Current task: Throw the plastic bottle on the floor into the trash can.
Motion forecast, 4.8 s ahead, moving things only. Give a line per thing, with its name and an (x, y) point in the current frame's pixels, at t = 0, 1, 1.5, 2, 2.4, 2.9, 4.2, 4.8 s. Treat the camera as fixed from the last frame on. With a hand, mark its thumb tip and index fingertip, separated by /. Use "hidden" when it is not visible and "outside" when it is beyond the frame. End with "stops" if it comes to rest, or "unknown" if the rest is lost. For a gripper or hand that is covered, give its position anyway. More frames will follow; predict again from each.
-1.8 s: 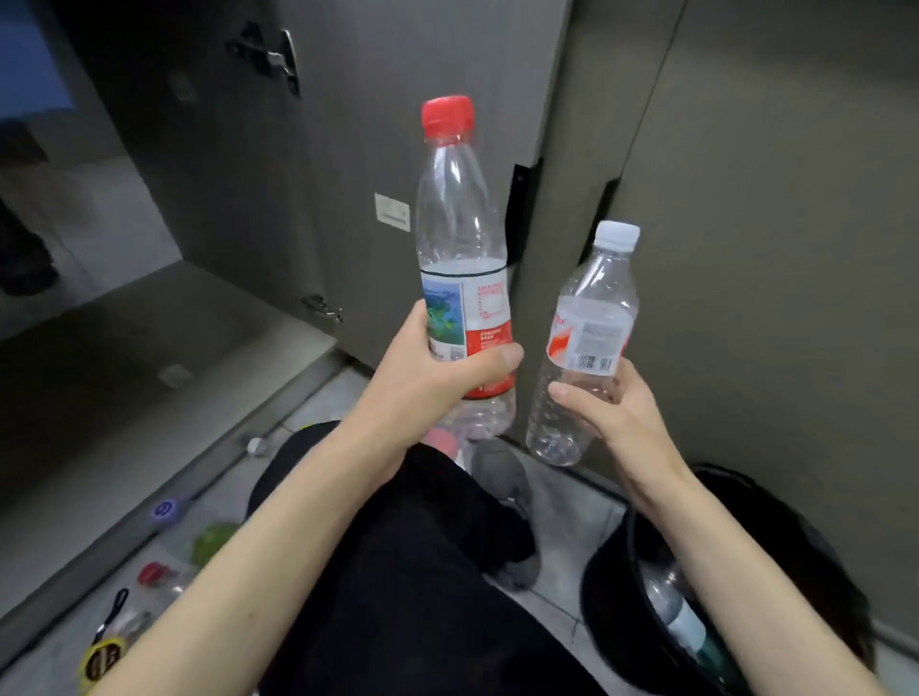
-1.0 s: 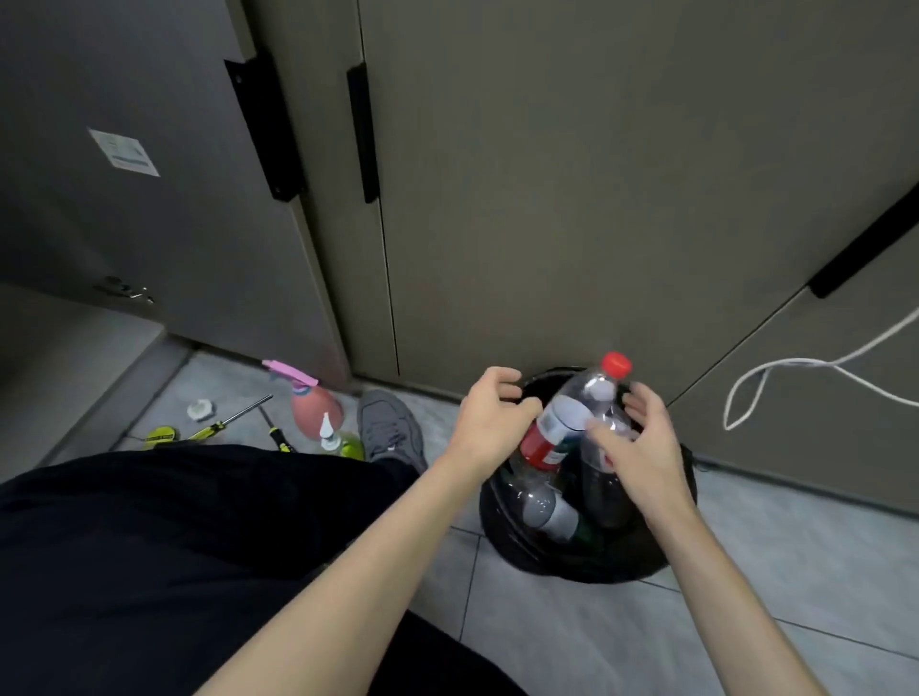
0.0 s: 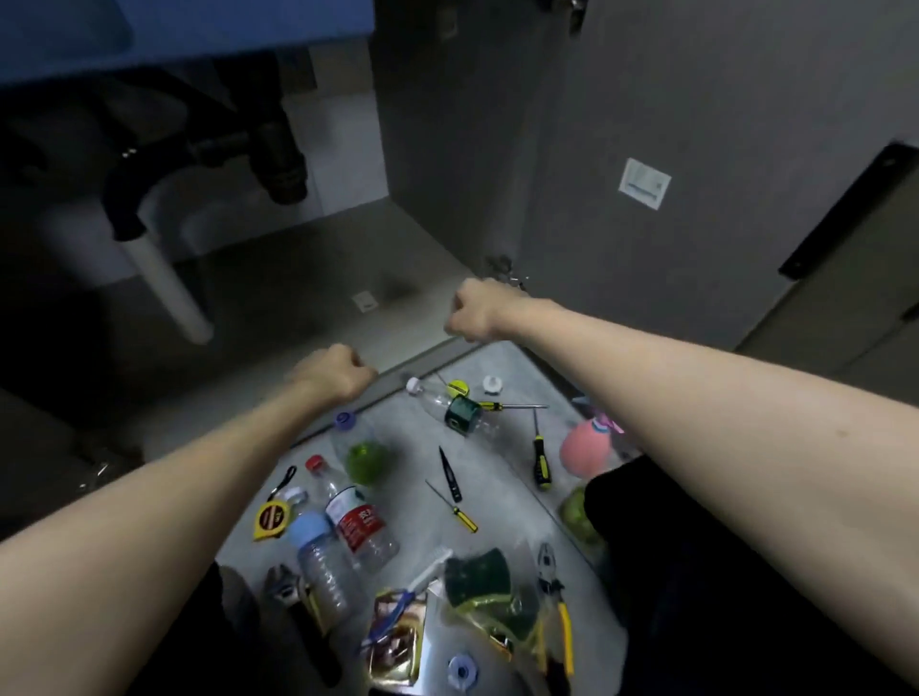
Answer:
red-capped clear water bottle: (352, 517) (355, 504) (357, 511) (305, 416) (324, 189) (555, 172) outside outside
clear bottle with green label: (459, 412) (451, 414) (461, 442) (439, 333) (485, 169) (775, 302) outside hidden
left hand: (374, 372)/(361, 385) (372, 511)/(342, 504) (380, 507)/(349, 522) (341, 414)/(289, 426) (363, 197)/(310, 181) (589, 149)/(545, 156) outside (399, 303)/(386, 327)
right hand: (451, 326)/(464, 331) (461, 438)/(469, 404) (463, 476)/(479, 438) (428, 358)/(455, 333) (460, 180)/(491, 181) (734, 310)/(730, 300) outside (447, 250)/(448, 257)

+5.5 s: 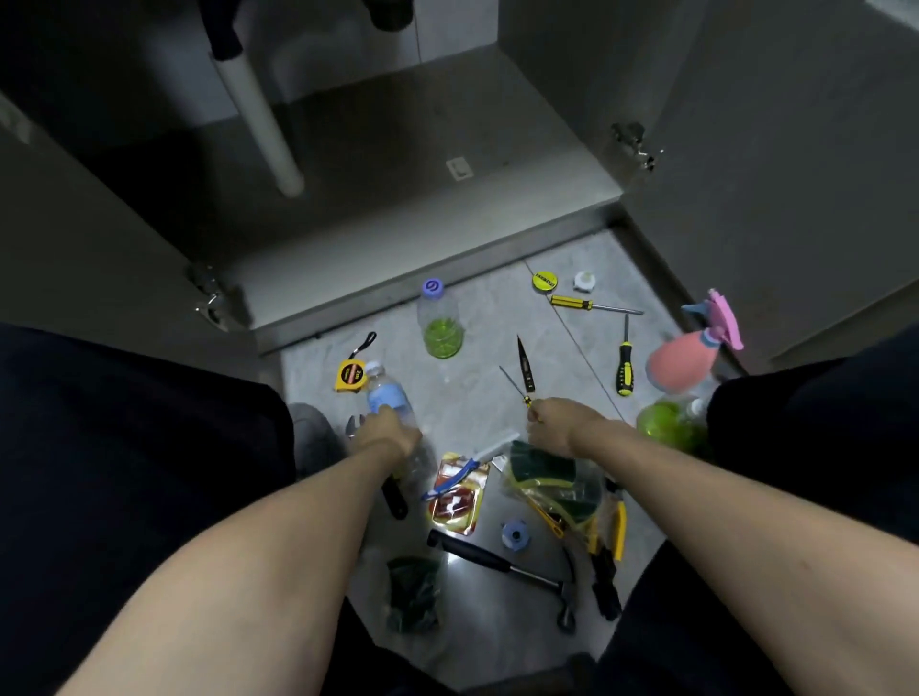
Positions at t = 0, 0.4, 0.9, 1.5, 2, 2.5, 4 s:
clear bottle with blue label: (392, 413) (396, 404) (372, 426) (368, 432) (360, 397) (390, 256) outside
red and yellow snack packet: (457, 494) (457, 494) (457, 494) (445, 505) (445, 442) (547, 272) outside
blue and white scrub brush: (471, 465) (471, 465) (463, 470) (468, 411) stops
left hand: (411, 428)/(386, 418) (432, 435)/(394, 422) (408, 458)/(355, 455) (407, 466)/(360, 464) (407, 428)/(362, 431) (443, 287)/(399, 290) outside
right hand: (533, 434)/(535, 430) (531, 438)/(531, 431) (471, 479)/(465, 470) (474, 491)/(443, 480) (446, 465)/(464, 433) (532, 285)/(570, 266) outside

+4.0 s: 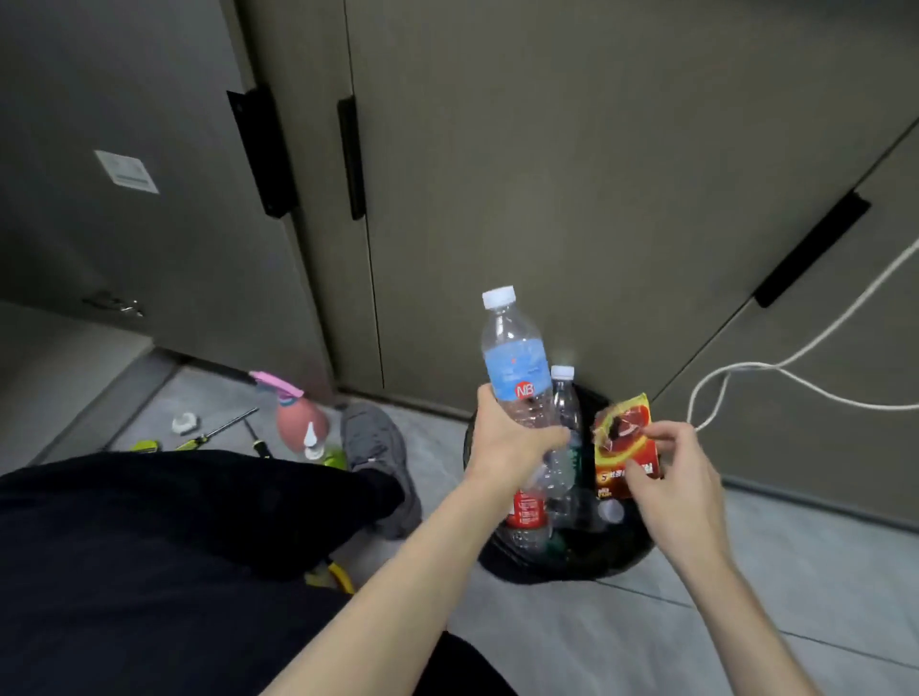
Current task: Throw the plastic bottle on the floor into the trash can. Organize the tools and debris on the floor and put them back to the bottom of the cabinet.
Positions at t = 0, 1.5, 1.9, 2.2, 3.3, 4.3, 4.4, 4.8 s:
green sponge in clear wrapper: (185, 619) (185, 619) (211, 621) (223, 618) (215, 554) stops
purple-capped bottle of green liquid: (1, 604) (1, 604) (1, 604) (1, 604) (1, 604) outside stops
green soap pump bottle: (323, 451) (323, 451) (323, 451) (323, 451) (313, 474) outside outside (15, 563)
left hand: (567, 440)/(525, 398) outside outside (180, 693)/outside outside outside outside outside
right hand: (629, 464)/(643, 431) (78, 528)/(93, 517) (255, 602)/(218, 579) (258, 603)/(224, 591) (294, 452)/(293, 446) outside outside outside

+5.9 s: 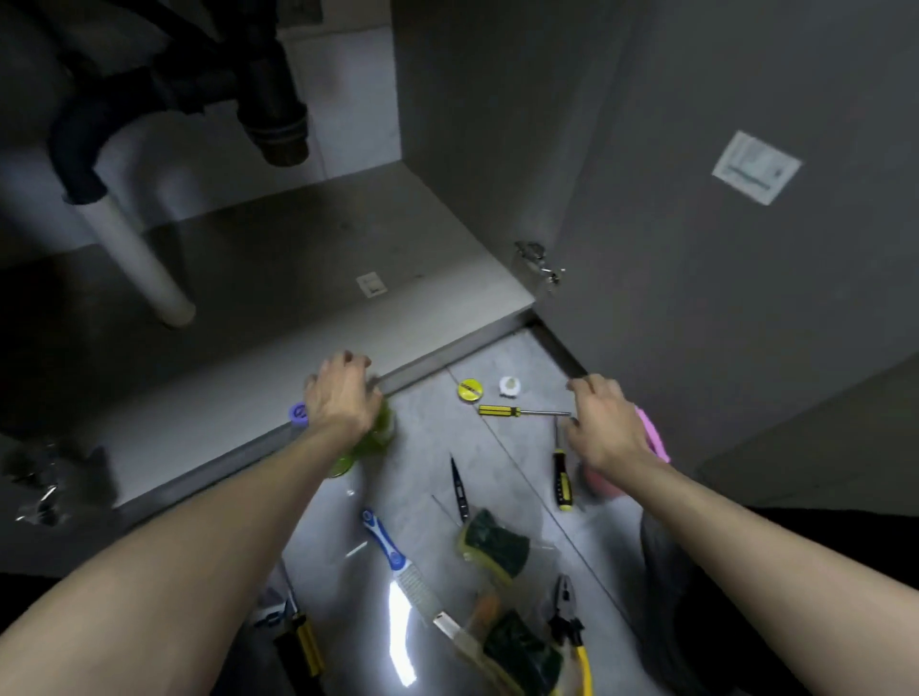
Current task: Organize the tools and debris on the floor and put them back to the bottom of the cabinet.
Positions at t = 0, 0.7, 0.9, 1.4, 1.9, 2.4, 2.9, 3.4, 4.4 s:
blue and white scrub brush: (399, 565) (399, 565) (399, 565) (399, 565) (399, 565) (397, 561) (433, 562) (429, 619) (429, 619)
pink spray bottle: (615, 466) (509, 418) (451, 401) (408, 400) stops
yellow-handled screwdriver: (296, 623) (296, 623) (296, 623) (296, 623) (296, 623) (295, 606) (362, 618) (387, 638) (387, 638)
left hand: (377, 382)/(367, 365) (362, 395)/(363, 387) (362, 390)/(365, 386) (356, 389)/(352, 381) (314, 499)/(313, 505) (318, 628)/(293, 628) (381, 637)/(363, 643) (382, 676)/(372, 679) (402, 687)/(373, 693)
right hand: (577, 419)/(574, 390) (528, 369)/(523, 361) (459, 368)/(456, 352) (395, 370)/(404, 361) (418, 481)/(426, 495) (395, 596)/(402, 559) (435, 589)/(433, 553) (484, 629)/(494, 629) (531, 643)/(513, 623)

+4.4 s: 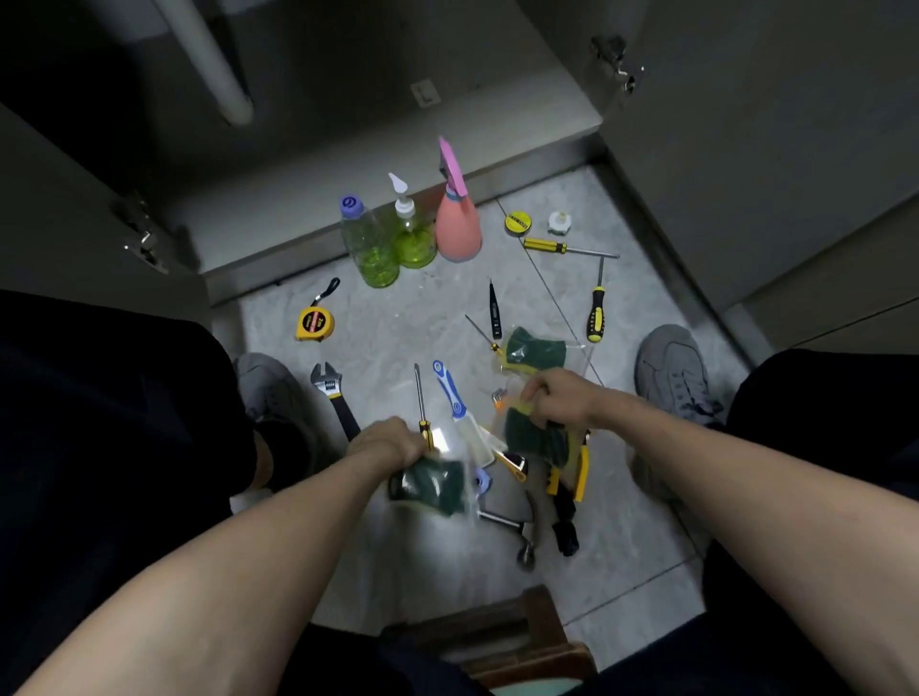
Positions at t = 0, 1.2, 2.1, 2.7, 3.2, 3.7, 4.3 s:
green sponge in clear wrapper: (536, 435) (524, 345) (524, 345) (559, 302) (539, 223) (560, 221) (555, 216)
green sponge in clear wrapper: (429, 485) (476, 317) (485, 320) (470, 313) (511, 277) (534, 223) (508, 215)
yellow-handled screwdriver: (566, 248) (560, 251) (565, 304) (569, 304) stops
yellow tape roll: (517, 222) (522, 218) (523, 269) stops
small white tape roll: (559, 222) (559, 236) hidden hidden (584, 290) stops
left hand: (427, 438)/(404, 443) (525, 235)/(528, 223) (488, 285)/(493, 281) (494, 323)/(473, 299) (505, 268)/(515, 247) (529, 212)/(537, 179) (522, 246)/(531, 216)
right hand: (539, 424)/(526, 409) (562, 246)/(552, 233) (560, 276)/(573, 293) (569, 284)/(577, 281) (564, 215)/(558, 202) (583, 226)/(583, 205) (562, 232)/(566, 214)

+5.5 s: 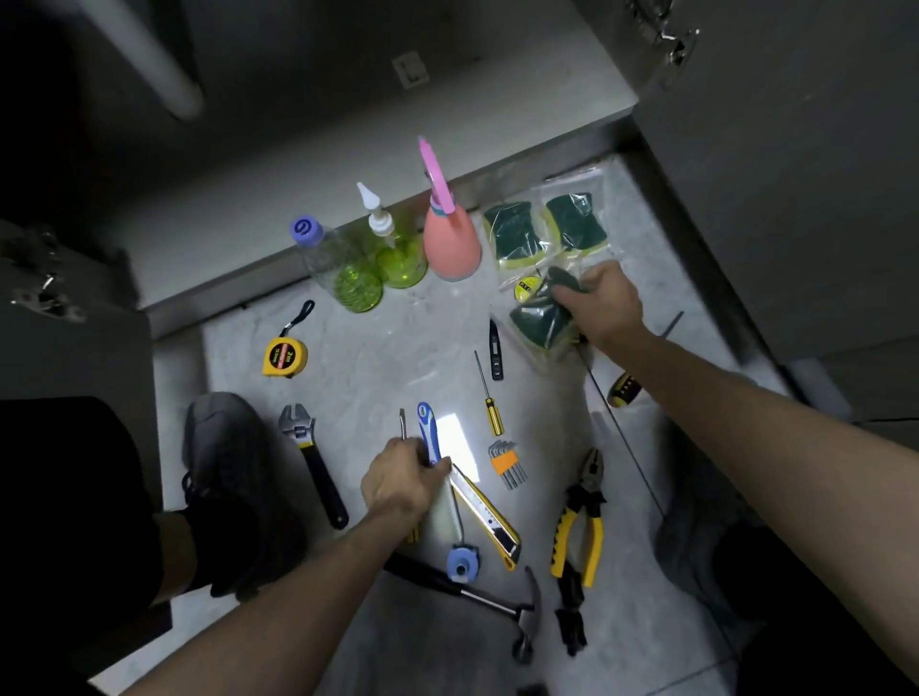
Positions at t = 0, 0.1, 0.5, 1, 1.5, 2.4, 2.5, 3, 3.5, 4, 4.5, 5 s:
blue and white scrub brush: (435, 462) (436, 462) (417, 373) (434, 310) (419, 322) stops
green sponge in clear wrapper: (546, 311) (556, 279) (565, 205) stops
yellow-handled screwdriver: (408, 481) (408, 481) (408, 481) (408, 481) (408, 481) (408, 481) (408, 481) (408, 481) (408, 481) (408, 481) (403, 471) (400, 428)
black-handled claw hammer: (462, 590) (462, 590) (462, 590) (462, 590) (462, 590) (452, 596) (456, 600) (352, 500) (253, 499) (238, 479) (227, 474) (227, 474)
adjustable wrench: (313, 462) (313, 462) (313, 462) (313, 462) (313, 462) (313, 462) (313, 462) (313, 462) (313, 462) (266, 474) (280, 462) (299, 464)
left hand: (451, 456)/(424, 469) (453, 451)/(429, 465) (426, 368)/(418, 370) (437, 316)/(444, 305) (405, 432)/(406, 424) (385, 501)/(383, 504) (402, 509)/(399, 512) (380, 485)/(373, 514) (282, 489)/(296, 499) (326, 463)/(313, 473) (315, 457)/(297, 468) (302, 363)/(285, 338)
right hand: (549, 289)/(578, 287) (576, 254)/(599, 269) (606, 194)/(609, 221) (513, 318)/(507, 327) (489, 470)/(506, 490) (499, 605)/(501, 585) (507, 601)/(511, 588) (436, 448)/(427, 422) (347, 473)/(355, 469) (419, 470)/(439, 465) (388, 457)/(405, 460) (393, 406)/(407, 419)

